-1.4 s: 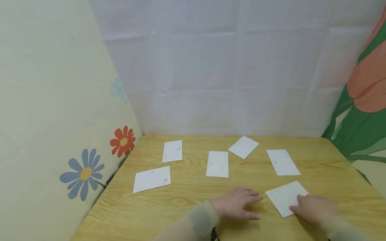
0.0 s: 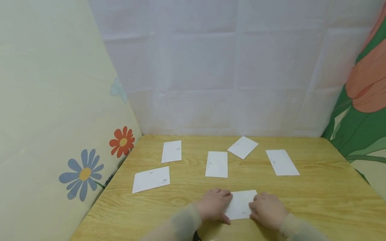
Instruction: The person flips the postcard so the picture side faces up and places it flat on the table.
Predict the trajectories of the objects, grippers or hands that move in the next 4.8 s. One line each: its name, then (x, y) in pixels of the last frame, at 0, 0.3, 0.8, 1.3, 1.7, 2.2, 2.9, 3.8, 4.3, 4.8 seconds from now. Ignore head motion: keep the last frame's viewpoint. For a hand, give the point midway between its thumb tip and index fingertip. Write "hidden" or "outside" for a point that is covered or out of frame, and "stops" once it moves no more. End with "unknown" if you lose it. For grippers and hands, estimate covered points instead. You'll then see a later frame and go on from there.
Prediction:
blue-bordered postcard with white back: (241, 204) (234, 205) (231, 206) (230, 206) (230, 206) (231, 206) (230, 205) (230, 205) (230, 205) (229, 200)
left hand: (219, 207) (212, 207) (208, 207) (206, 202) (203, 199) (203, 199) (203, 198) (201, 195) (201, 194) (201, 187)
right hand: (239, 214) (237, 212) (231, 202) (231, 198) (230, 198) (229, 198) (229, 196) (230, 193) (230, 192) (231, 187)

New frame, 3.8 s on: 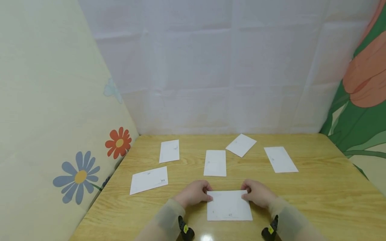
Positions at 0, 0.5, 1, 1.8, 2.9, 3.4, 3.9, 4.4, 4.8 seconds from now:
blue-bordered postcard with white back: (229, 205) (229, 204) (228, 200) (228, 186) (227, 193) (228, 197) (228, 200) stops
left hand: (199, 195) (200, 193) (199, 187) (199, 181) (198, 197) (198, 205) stops
right hand: (229, 192) (229, 191) (230, 186) (231, 182) (232, 200) (232, 207) (233, 211) (231, 209) (229, 203)

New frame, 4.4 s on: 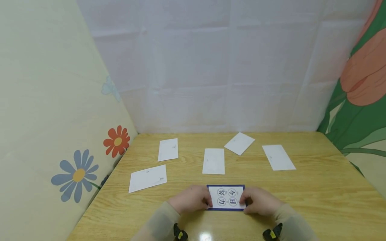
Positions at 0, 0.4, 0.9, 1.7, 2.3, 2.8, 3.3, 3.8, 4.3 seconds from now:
blue-bordered postcard with white back: (226, 197) (226, 198) (227, 197) (230, 202) (236, 204) (239, 202) (239, 201) (240, 202) (259, 203)
left hand: (197, 205) (198, 205) (200, 197) (206, 201) (216, 217) (227, 227) (228, 227) (222, 228) (199, 210)
right hand: (229, 206) (228, 201) (228, 198) (228, 195) (222, 189) (215, 191) (222, 195) (228, 210) (247, 213)

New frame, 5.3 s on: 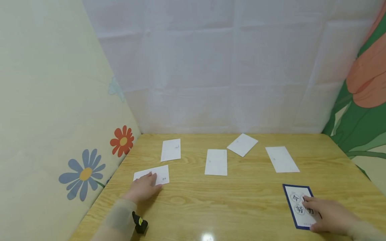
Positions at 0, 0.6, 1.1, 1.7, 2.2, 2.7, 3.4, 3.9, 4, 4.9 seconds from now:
blue-bordered postcard with white back: (303, 206) (319, 200) (326, 195) (326, 190) stops
red postcard with white back: (151, 178) (155, 187) (183, 200) (211, 210) (224, 209) (231, 209) stops
left hand: (148, 179) (150, 192) (175, 207) (202, 218) (215, 217) (222, 218) (214, 207) (204, 199) stops
right hand: (289, 214) (306, 208) (313, 202) (313, 198) (297, 186) (249, 189) (231, 198) stops

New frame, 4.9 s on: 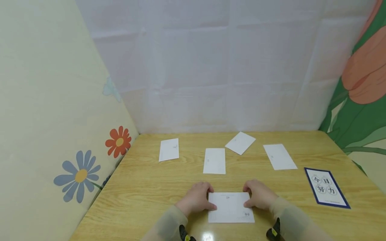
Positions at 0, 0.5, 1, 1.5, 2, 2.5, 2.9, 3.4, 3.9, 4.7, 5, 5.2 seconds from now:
red postcard with white back: (230, 207) (230, 207) (230, 207) (231, 206) (229, 199) (228, 190) (227, 186) (227, 192) (227, 196) (227, 201) stops
left hand: (202, 199) (202, 196) (201, 195) (200, 193) (198, 187) (197, 180) (196, 181) (195, 189) (196, 201) (198, 213) stops
right hand: (231, 197) (231, 196) (232, 195) (232, 192) (232, 185) (231, 179) (231, 179) (232, 189) (232, 201) (233, 213) stops

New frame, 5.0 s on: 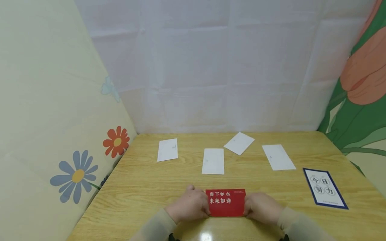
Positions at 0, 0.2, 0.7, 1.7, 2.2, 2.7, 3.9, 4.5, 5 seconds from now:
red postcard with white back: (226, 202) (226, 203) (226, 203) (227, 203) (211, 202) (178, 197) (138, 190) (126, 189) (122, 188)
white postcard: (278, 157) (278, 157) (278, 157) (278, 157) (278, 157) (277, 160) (256, 185) (236, 203) (228, 207)
left hand: (197, 215) (197, 215) (210, 218) (217, 224) (201, 224) (173, 217) (139, 201) (132, 194) (130, 191)
right hand: (232, 214) (232, 215) (232, 216) (244, 186) (258, 171) (257, 175) (254, 205) (242, 219) (235, 221)

